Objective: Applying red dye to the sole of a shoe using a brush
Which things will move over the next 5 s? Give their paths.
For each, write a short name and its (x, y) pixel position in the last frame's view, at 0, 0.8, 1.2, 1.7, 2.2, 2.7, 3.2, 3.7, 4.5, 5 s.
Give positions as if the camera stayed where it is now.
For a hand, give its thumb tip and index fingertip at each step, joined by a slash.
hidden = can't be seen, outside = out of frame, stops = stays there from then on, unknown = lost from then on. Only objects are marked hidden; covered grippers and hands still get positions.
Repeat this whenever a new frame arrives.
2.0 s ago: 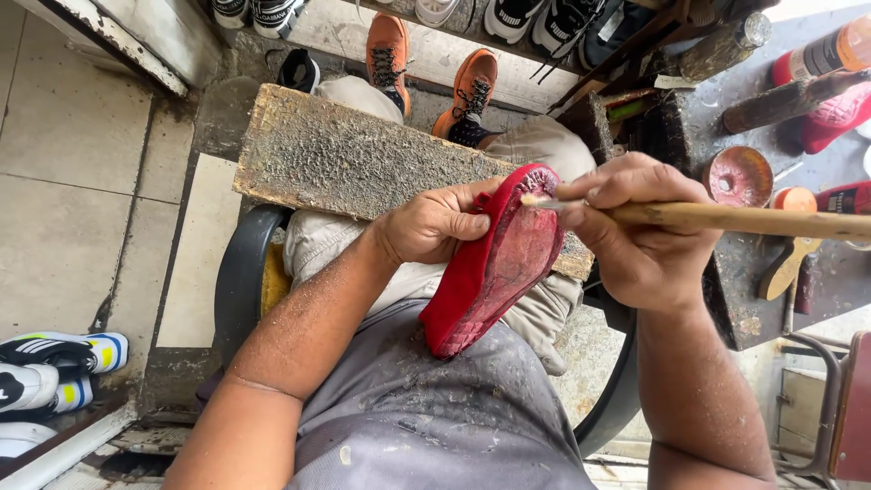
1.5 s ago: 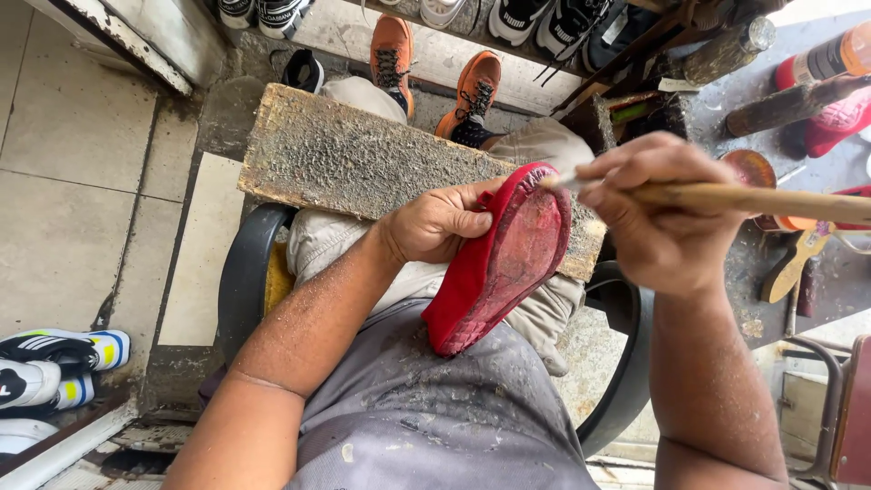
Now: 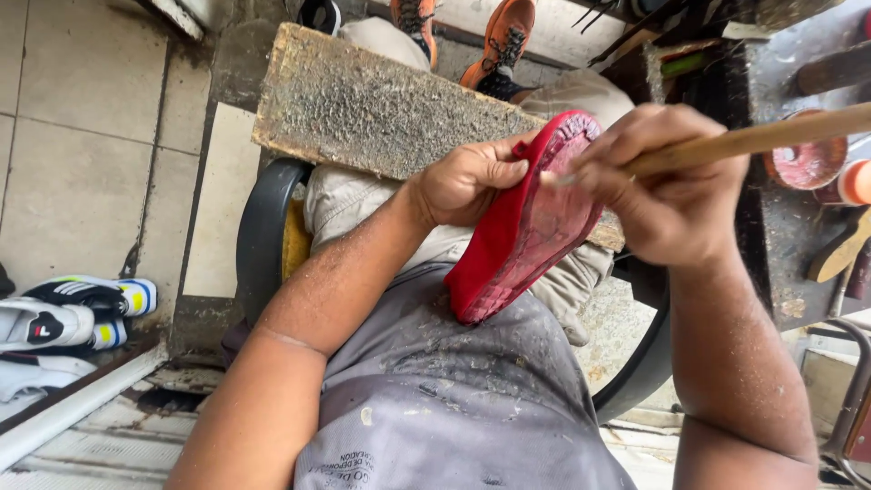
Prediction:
long wooden-handled brush: (714, 147) outside outside (765, 234) (688, 220) (704, 190) (669, 292) (663, 282) (731, 172) (735, 165)
left hand: (525, 170)/(559, 143) (514, 225)/(538, 204) (504, 223)/(521, 198) (506, 222)/(513, 179) stops
right hand: (570, 190)/(586, 180) (841, 153)/(857, 148) (867, 159)/outside (766, 218)/(752, 221) (578, 215)/(600, 208) (597, 167)/(617, 166) (537, 242)/(558, 246) (541, 236)/(558, 246) (621, 139)/(635, 147) (617, 139)/(632, 143)

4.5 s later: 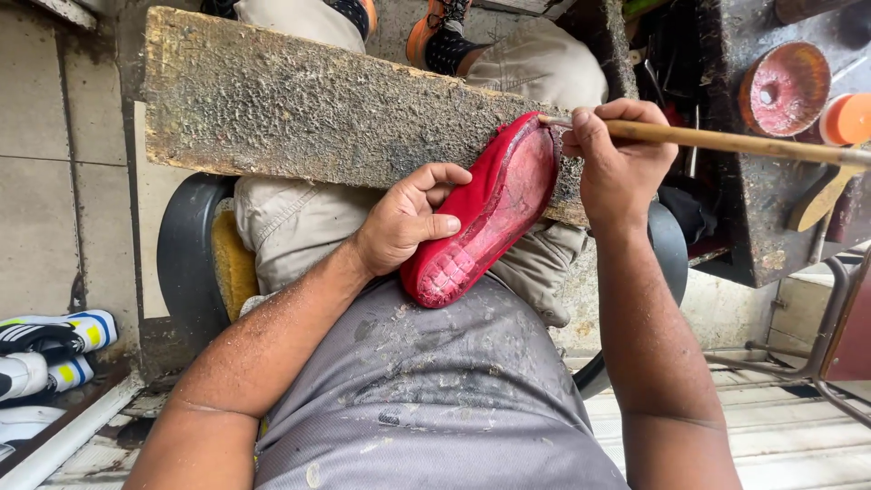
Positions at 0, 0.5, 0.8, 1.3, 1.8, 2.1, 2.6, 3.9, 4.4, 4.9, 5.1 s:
red shoe: (486, 211) (485, 211) (486, 210) (484, 211) (484, 203) (489, 207) (489, 206) (488, 210) (485, 209) (494, 210) (503, 202)
long wooden-handled brush: (708, 139) (711, 130) (704, 130) (679, 147) (627, 259) (647, 234) (705, 167) (739, 84) (678, 125) outside outside
left hand: (461, 226)/(467, 177) (461, 226)/(467, 178) (461, 226)/(467, 178) (461, 227)/(469, 178) (462, 225)/(469, 178) (462, 226)/(470, 179) (461, 225)/(468, 176) (457, 224)/(464, 176) (459, 225)/(466, 177) (447, 240)/(467, 214) (453, 240)/(473, 210)
right hand: (582, 110)/(598, 117) (577, 111)/(595, 114) (562, 118)/(581, 119) (535, 158)/(560, 152) (495, 243)/(519, 241) (532, 210)/(560, 219) (578, 164)/(600, 165) (574, 100)/(599, 103) (537, 153)/(555, 159) (869, 138)/outside (842, 103)/(867, 94)

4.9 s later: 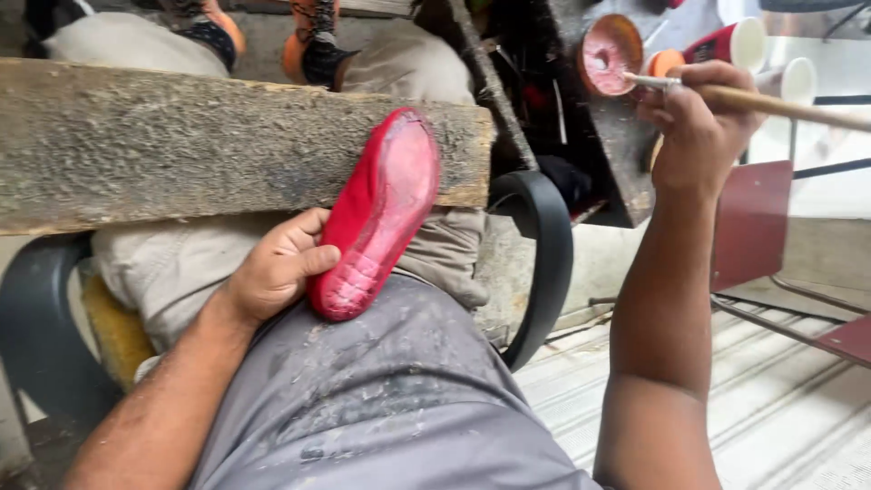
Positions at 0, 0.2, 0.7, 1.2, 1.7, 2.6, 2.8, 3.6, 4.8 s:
long wooden-handled brush: (751, 101) (761, 48) (754, 53) (589, 160) (506, 265) (504, 312) (498, 308) (486, 297) (459, 207)
left hand: (337, 254)/(355, 223) (338, 252)/(355, 218) (338, 263)/(359, 224) (342, 267)/(356, 221) (350, 262)/(360, 223) (354, 266)/(360, 226) stops
right hand: (661, 90)/(676, 81) (644, 64)/(658, 54) (648, 50)/(667, 46) (561, 158)/(591, 165) (398, 282)/(416, 265) (377, 300)/(398, 293) (373, 307)/(392, 299) (370, 294)/(391, 292) (388, 289)/(403, 267)

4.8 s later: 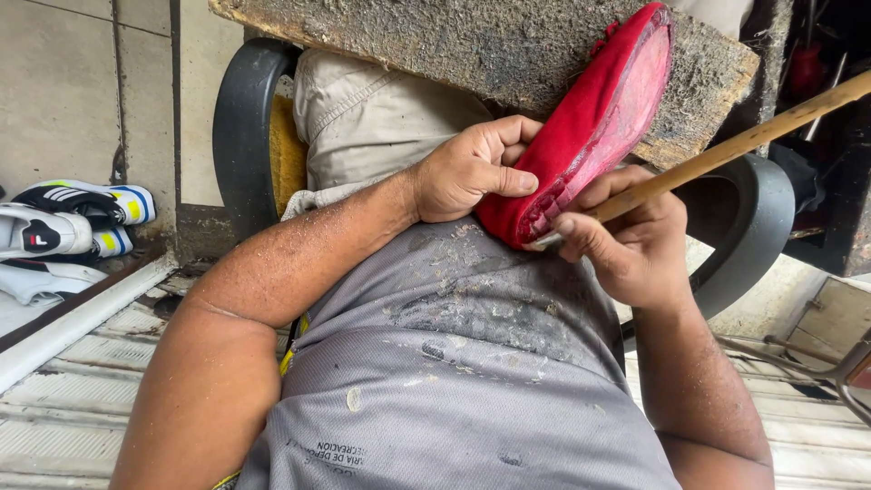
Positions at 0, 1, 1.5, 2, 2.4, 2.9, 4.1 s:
red shoe: (585, 125) (598, 114) (612, 99) (626, 101) (662, 86) (645, 72) (634, 77)
long wooden-handled brush: (705, 162) (749, 226) (844, 120) outside outside outside (870, 126)
left hand: (542, 187)/(561, 142) (524, 221)/(555, 92) (559, 229)/(579, 98) (568, 229)/(592, 95) (553, 160)/(591, 44) (541, 125)/(566, 29) (560, 156)/(580, 76)
right hand: (563, 221)/(589, 204) (630, 192)/(682, 194) (644, 175)/(681, 156) (645, 226)/(689, 209) outside outside (688, 139)/(720, 131)

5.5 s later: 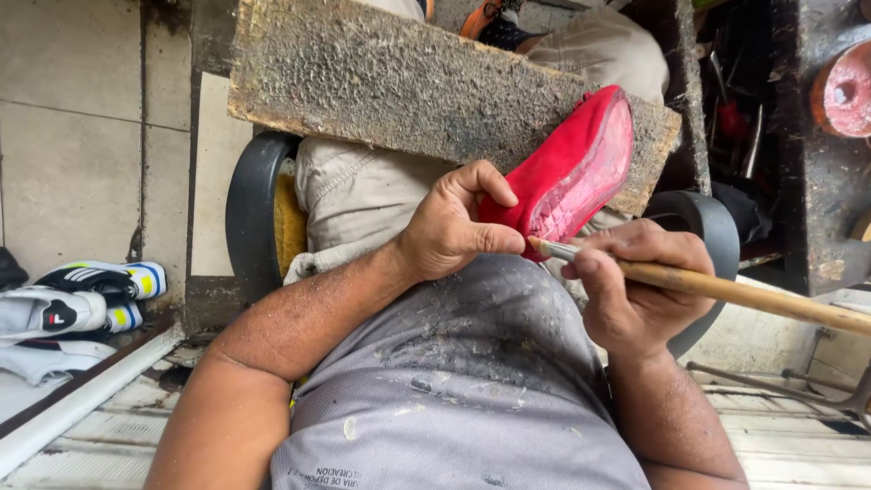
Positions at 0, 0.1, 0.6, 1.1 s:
long wooden-handled brush: (705, 284) (710, 273) (708, 314) (701, 323)
right hand: (594, 236)/(628, 243) (598, 235)/(634, 244) (593, 266)/(637, 273) (587, 263)/(632, 273)

